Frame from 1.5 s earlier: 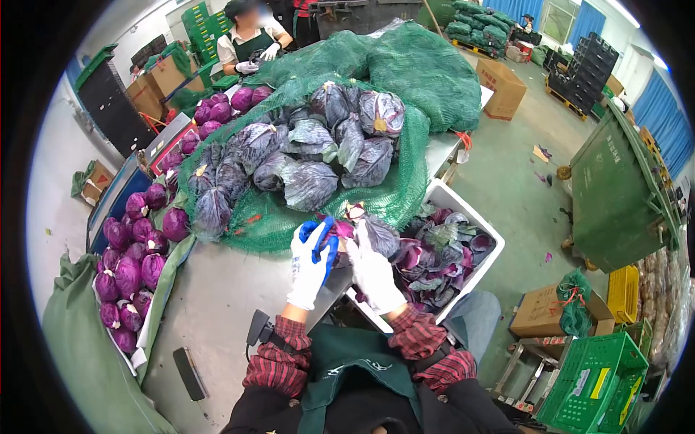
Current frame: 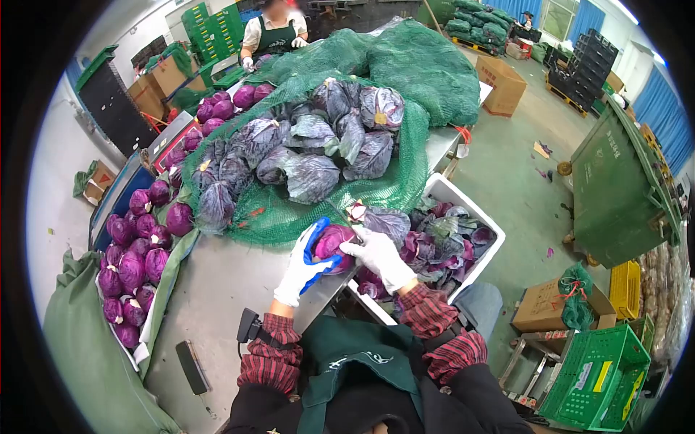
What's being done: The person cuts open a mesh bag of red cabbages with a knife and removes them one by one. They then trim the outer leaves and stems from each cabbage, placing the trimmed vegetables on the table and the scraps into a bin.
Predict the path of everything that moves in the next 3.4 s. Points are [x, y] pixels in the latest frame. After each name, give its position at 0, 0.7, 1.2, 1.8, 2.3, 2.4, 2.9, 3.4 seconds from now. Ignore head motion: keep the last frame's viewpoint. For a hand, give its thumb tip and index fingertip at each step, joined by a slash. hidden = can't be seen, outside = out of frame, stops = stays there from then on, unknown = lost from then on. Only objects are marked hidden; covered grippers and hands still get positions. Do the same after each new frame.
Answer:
small knife: [351, 219] [360, 224] [368, 222] [350, 215] [420, 224] [397, 235] [364, 230] [369, 225]
grey-purple outer cabbage leaf: hidden hidden [339, 265] [352, 272] [367, 289] stops
left hand: [338, 262]/[322, 221] [349, 266]/[341, 225] [324, 243]/[321, 222] [348, 259]/[332, 219] [330, 245]/[315, 212] [334, 247]/[320, 213] [344, 245]/[333, 216] [332, 256]/[319, 226]
right hand: [348, 242]/[353, 223] [370, 238]/[371, 241] [361, 241]/[361, 247] [349, 242]/[358, 223] [408, 238]/[413, 235] [382, 236]/[387, 236] [358, 248]/[359, 251] [357, 244]/[361, 245]

